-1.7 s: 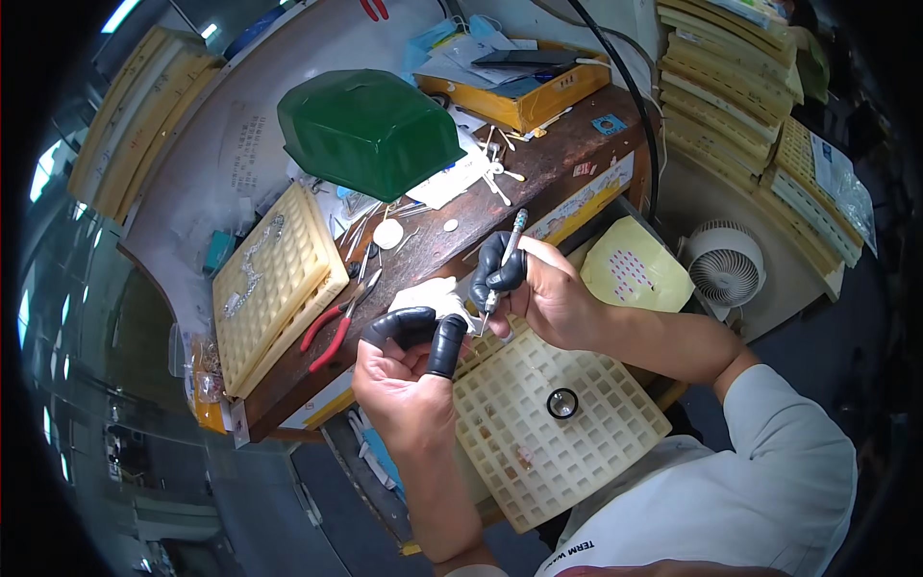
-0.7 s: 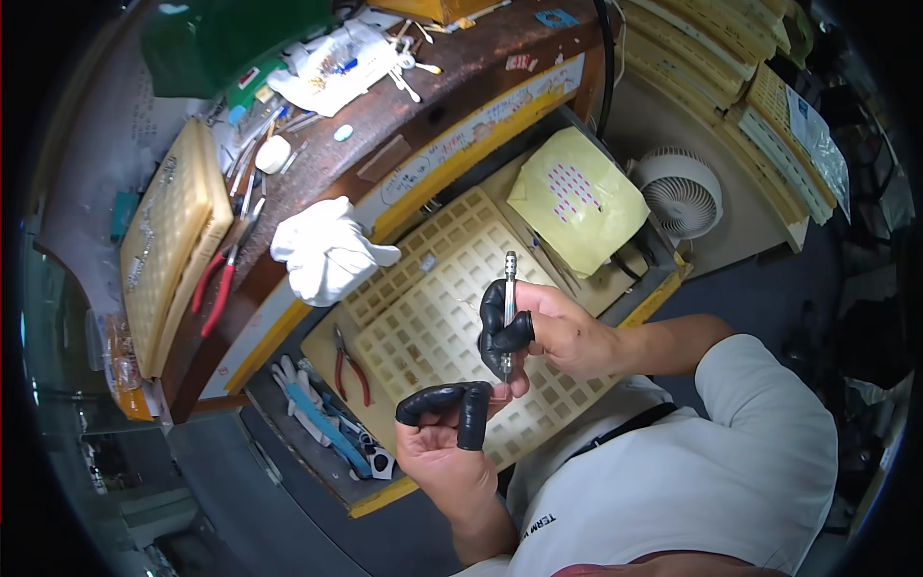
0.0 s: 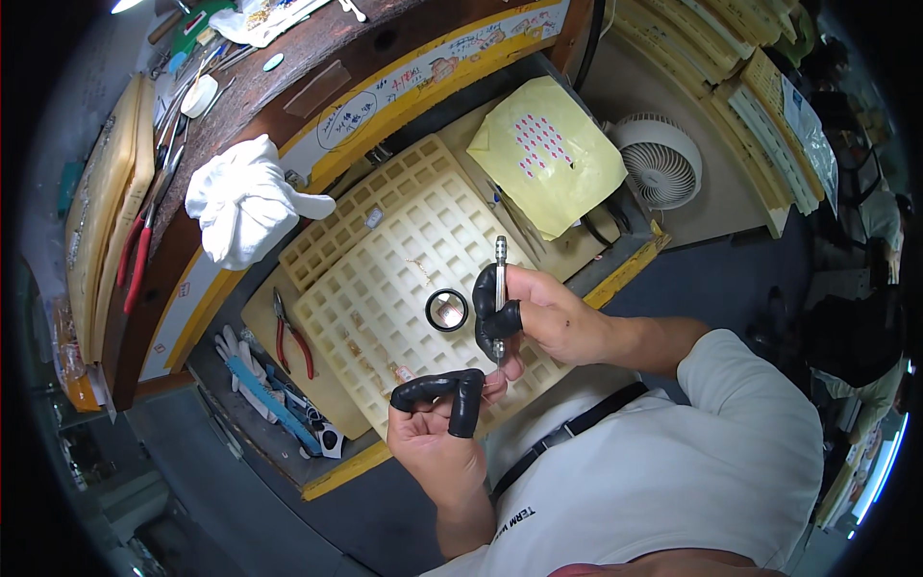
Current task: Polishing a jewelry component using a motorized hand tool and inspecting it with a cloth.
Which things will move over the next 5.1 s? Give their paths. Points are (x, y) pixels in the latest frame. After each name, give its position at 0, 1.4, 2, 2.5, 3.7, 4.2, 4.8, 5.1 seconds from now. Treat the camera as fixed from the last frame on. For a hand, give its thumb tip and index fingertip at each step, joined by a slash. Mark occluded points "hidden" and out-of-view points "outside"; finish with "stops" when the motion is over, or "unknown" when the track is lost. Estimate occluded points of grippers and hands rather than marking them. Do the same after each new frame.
slim metal hand tool with needle tip: (500, 297) (502, 298) (503, 300) (552, 303) (482, 305) (381, 252) (356, 96) (340, 111)
left hand: (462, 385)/(441, 386) (474, 391)/(451, 384) (477, 398)/(450, 389) (459, 401)/(433, 393) (431, 364)/(394, 319) (274, 274)/(236, 235) (216, 203)/(211, 174) (218, 201)/(213, 173)
right hand: (490, 310)/(475, 321) (493, 308)/(484, 324) (498, 306)/(487, 320) (523, 328)/(493, 322) (465, 338)/(445, 304) (351, 277)/(316, 222) (320, 146)/(277, 126) (314, 160)/(286, 131)

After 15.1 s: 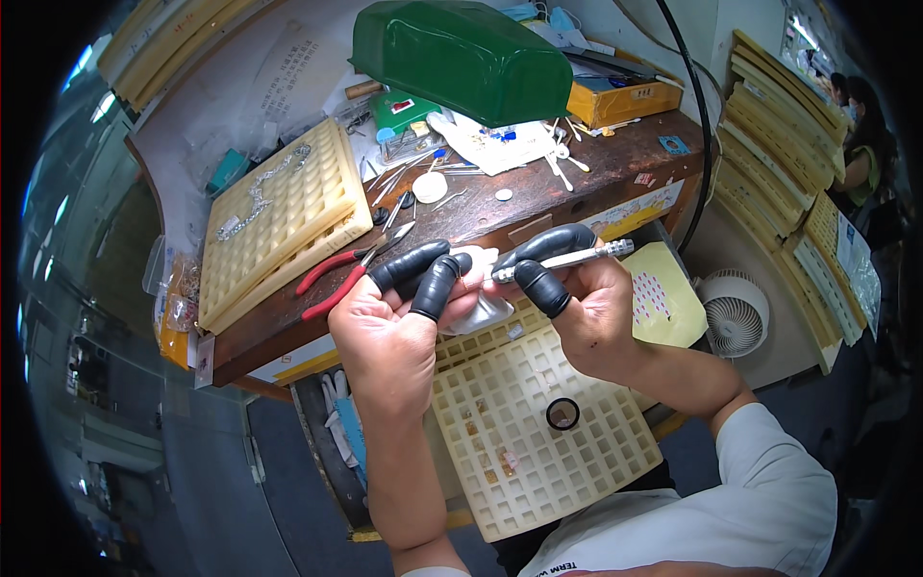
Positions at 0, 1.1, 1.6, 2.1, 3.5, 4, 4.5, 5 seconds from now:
slim metal hand tool with needle tip: (557, 261) (562, 304) (558, 305) (550, 320) (500, 207) (502, 206) (502, 218) (511, 215)
tiny jewelry component: (460, 278) hidden (462, 279) (461, 279) (476, 288) (476, 292) (482, 299) (503, 295)
right hand: (530, 284)/(519, 261) (525, 311)/(522, 286) (524, 311)/(518, 285) (521, 325)/(515, 294) (508, 235)/(493, 243) (503, 205)/(489, 240) (496, 203)/(486, 249) (507, 190)/(497, 238)

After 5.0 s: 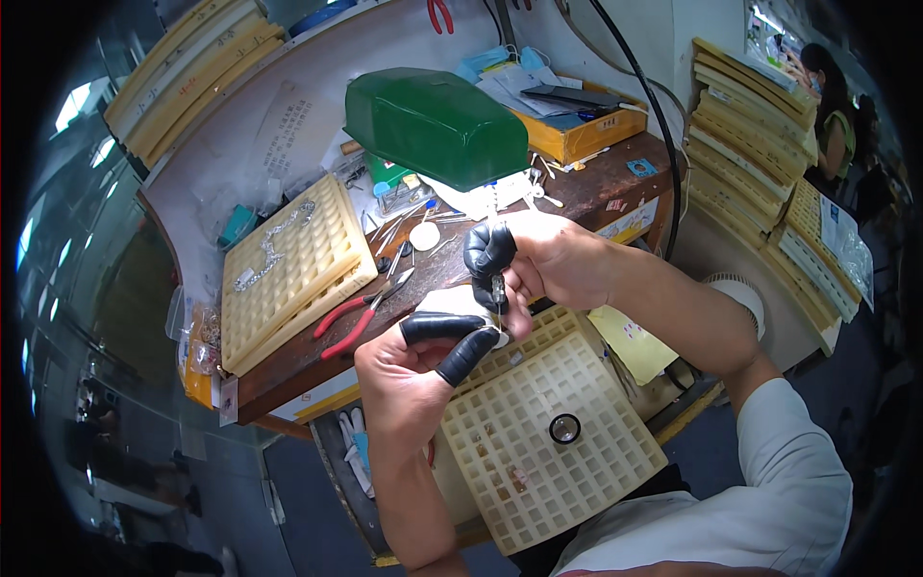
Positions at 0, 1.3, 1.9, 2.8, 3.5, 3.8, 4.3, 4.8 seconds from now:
slim metal hand tool with needle tip: (496, 255) (508, 265) (514, 260) (525, 254) (539, 246) (590, 251) (530, 382) (545, 408)
left hand: (485, 344)/(472, 323) (492, 327)/(469, 308) (495, 331)/(474, 315) (497, 341)/(475, 326) (488, 337)/(473, 320) (492, 342)/(475, 323) (451, 332)/(435, 308) (283, 379)/(296, 363)
right hand: (491, 234)/(486, 277) (517, 235)/(499, 272) (518, 244)/(499, 273) (529, 233)/(499, 264) (543, 249)/(516, 251) (581, 271)/(560, 251) (568, 382)/(564, 376) (526, 371)/(530, 361)

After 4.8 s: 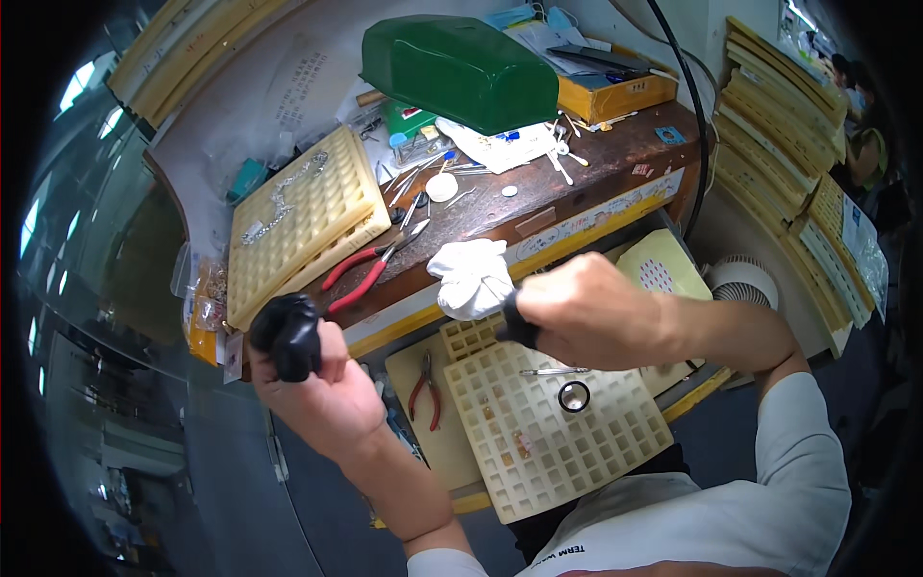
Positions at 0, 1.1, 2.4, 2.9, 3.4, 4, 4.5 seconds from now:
red-handled pliers: (372, 263) (404, 314) (531, 273) (529, 267) (532, 265) (532, 266) (532, 282)
left hand: (285, 326)/(299, 310) (346, 297)/(334, 285) (455, 302)/(439, 286) (451, 296)/(443, 283) (458, 305)/(442, 287) (463, 302)/(447, 286) (468, 295)/(450, 284)
right hand: (537, 330)/(541, 319) (358, 285)/(372, 294) (557, 309)/(576, 288) (559, 295)/(575, 280) (548, 290)/(575, 277) (561, 295)/(578, 280) (556, 321)/(577, 303)

